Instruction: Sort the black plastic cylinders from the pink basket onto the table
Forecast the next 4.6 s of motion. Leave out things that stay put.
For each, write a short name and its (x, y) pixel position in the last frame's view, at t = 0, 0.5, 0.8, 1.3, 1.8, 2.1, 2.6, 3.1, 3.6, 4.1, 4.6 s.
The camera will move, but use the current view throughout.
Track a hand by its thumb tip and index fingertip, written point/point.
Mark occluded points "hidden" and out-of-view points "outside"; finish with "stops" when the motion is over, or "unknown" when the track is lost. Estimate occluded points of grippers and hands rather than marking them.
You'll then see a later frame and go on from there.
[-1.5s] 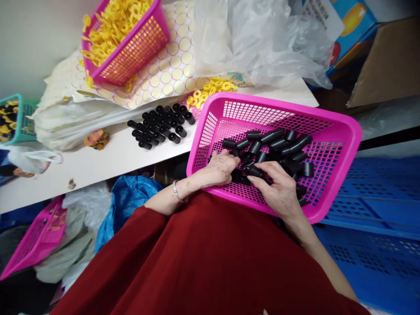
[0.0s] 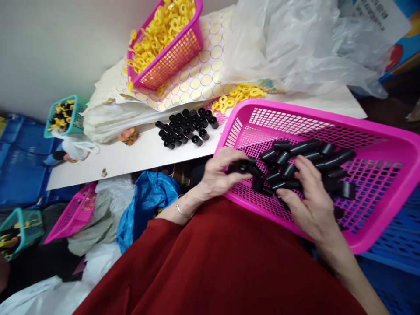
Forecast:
black plastic cylinder: (243, 166) (190, 144) (192, 142) (192, 142) (192, 142) (192, 142) (192, 142) (192, 142) (192, 142) (192, 142) hidden
black plastic cylinder: hidden hidden hidden (286, 180) (280, 184) (275, 185) (275, 186) (280, 185) (288, 184) (270, 185) (216, 152)
short black plastic cylinder: hidden (234, 167) (236, 166) (242, 169) (248, 172) (254, 177) (257, 178) (255, 175) (258, 175) hidden hidden
left hand: (243, 170)/(241, 158) (204, 143)/(204, 138) (226, 166)/(226, 169) (231, 176)/(237, 176) (253, 182)/(255, 174) (261, 186)/(263, 180) (266, 193)/(265, 181) (266, 186)/(262, 174) (268, 188)/(264, 174) (272, 200)/(277, 183) (221, 156)/(217, 146)
right hand: (274, 189)/(290, 160) (257, 174)/(254, 174) (257, 172)/(252, 158) (279, 187)/(283, 173) (270, 189)/(274, 175) (269, 186)/(266, 176) (268, 188)/(267, 179) (278, 194)/(282, 178) (281, 190)/(284, 177) (269, 189)/(270, 177) (307, 173)/(309, 169)

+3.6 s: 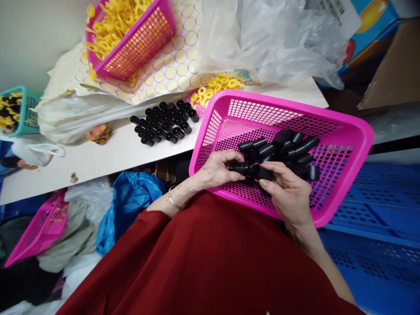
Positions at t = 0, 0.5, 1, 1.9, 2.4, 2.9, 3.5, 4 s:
black plastic cylinder: (265, 173) (249, 176) (195, 146) (182, 135) stops
black plastic cylinder: hidden hidden hidden hidden (278, 173) (294, 177) (289, 182) (283, 184)
left hand: (247, 179)/(243, 165) (252, 190)/(256, 173) (200, 150)/(196, 140) (187, 139)/(181, 130) (237, 171)/(238, 173) unknown
right hand: (259, 179)/(261, 167) (248, 179)/(249, 168) (281, 162)/(283, 158) (255, 165)/(250, 155) (282, 174)/(279, 160) (295, 180)/(297, 168) (286, 188)/(298, 172) (280, 188)/(289, 174)

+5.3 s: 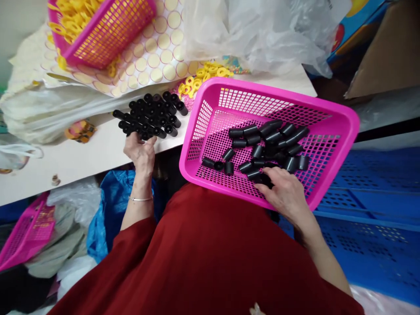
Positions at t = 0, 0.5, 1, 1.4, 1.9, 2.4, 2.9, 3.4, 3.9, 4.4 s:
black plastic cylinder: (264, 179) (283, 178) (290, 181) (292, 181) (274, 179) (245, 169) (132, 149) hidden hidden hidden
black plastic cylinder: hidden hidden hidden hidden hidden hidden hidden hidden (286, 183) (303, 184)
left hand: (155, 136)/(145, 140) (244, 167)/(246, 171) (256, 172)/(254, 174) (255, 175)/(259, 173) (267, 183)/(268, 176) (243, 173)/(248, 161) (138, 143)/(136, 150) (168, 140)/(161, 137) (234, 151)/(239, 153) unknown
right hand: (255, 181)/(258, 175) (277, 184)/(285, 172) (282, 185)/(293, 174) (283, 184)/(295, 172) (274, 185)/(281, 171) (254, 181)/(265, 155) (277, 176)/(273, 173) (273, 184)/(270, 181) (293, 181)/(292, 168) (319, 182)/(304, 173)

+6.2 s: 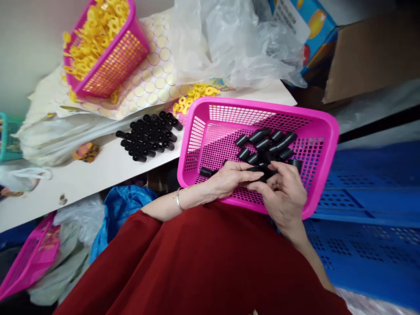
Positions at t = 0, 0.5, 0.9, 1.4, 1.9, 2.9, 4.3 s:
black plastic cylinder: (261, 174) (223, 183) (104, 158) (128, 151) hidden hidden hidden
black plastic cylinder: hidden hidden hidden hidden (230, 165) (225, 144) (252, 172)
left hand: (267, 175)/(264, 175) (221, 193)/(227, 179) (161, 139)/(159, 140) (139, 146)/(132, 150) (186, 147)/(180, 149) (230, 152)/(228, 141) (260, 182)/(260, 169)
right hand: (253, 178)/(268, 166) (227, 185)/(230, 177) (282, 162)/(279, 158) (271, 172)/(262, 162) (256, 171)/(251, 164) (248, 184)/(247, 181) (245, 196)/(262, 173)

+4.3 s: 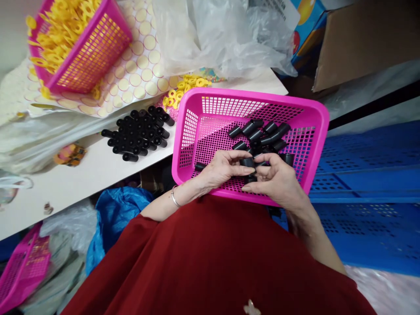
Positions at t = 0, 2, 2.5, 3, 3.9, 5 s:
black plastic cylinder: (248, 163) (108, 157) stops
black plastic cylinder: hidden (278, 157) (282, 164) (286, 160) (292, 164) (276, 168)
right hand: (242, 188)/(257, 163) (279, 152)/(275, 151) (269, 166)/(278, 157) (273, 163)/(282, 152) (281, 169)/(294, 152) (267, 171)/(273, 157)

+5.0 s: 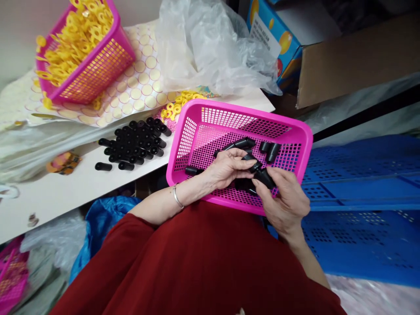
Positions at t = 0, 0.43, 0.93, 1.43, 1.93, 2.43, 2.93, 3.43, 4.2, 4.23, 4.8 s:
black plastic cylinder: (264, 178) (266, 176) (255, 178) hidden hidden hidden hidden hidden hidden hidden hidden
short black plastic cylinder: (251, 163) (253, 164) (242, 161) (238, 162) (238, 162) (243, 165) (245, 166) (247, 168) hidden hidden hidden
black plastic cylinder: hidden hidden hidden hidden hidden (260, 163) (270, 167) (256, 168) (106, 178) (107, 178) (113, 169)
left hand: (255, 161)/(249, 156) (256, 166)/(255, 156) (244, 155)/(241, 152) (239, 157)/(236, 152) (234, 157)/(236, 153) (241, 162)/(239, 158) (244, 164)/(245, 161) (251, 166)/(249, 164) (120, 175)/(110, 176) (121, 175)/(110, 177) (125, 164)/(115, 166)
right hand: (257, 180)/(261, 168) (258, 182)/(270, 170) (246, 179)/(249, 171) (262, 141)/(262, 143) (257, 166)/(253, 166) (264, 168)/(264, 161) (261, 169)/(272, 157) (250, 175)/(255, 155) (254, 152)/(251, 150) (253, 152)/(249, 150) (250, 156)/(251, 155)

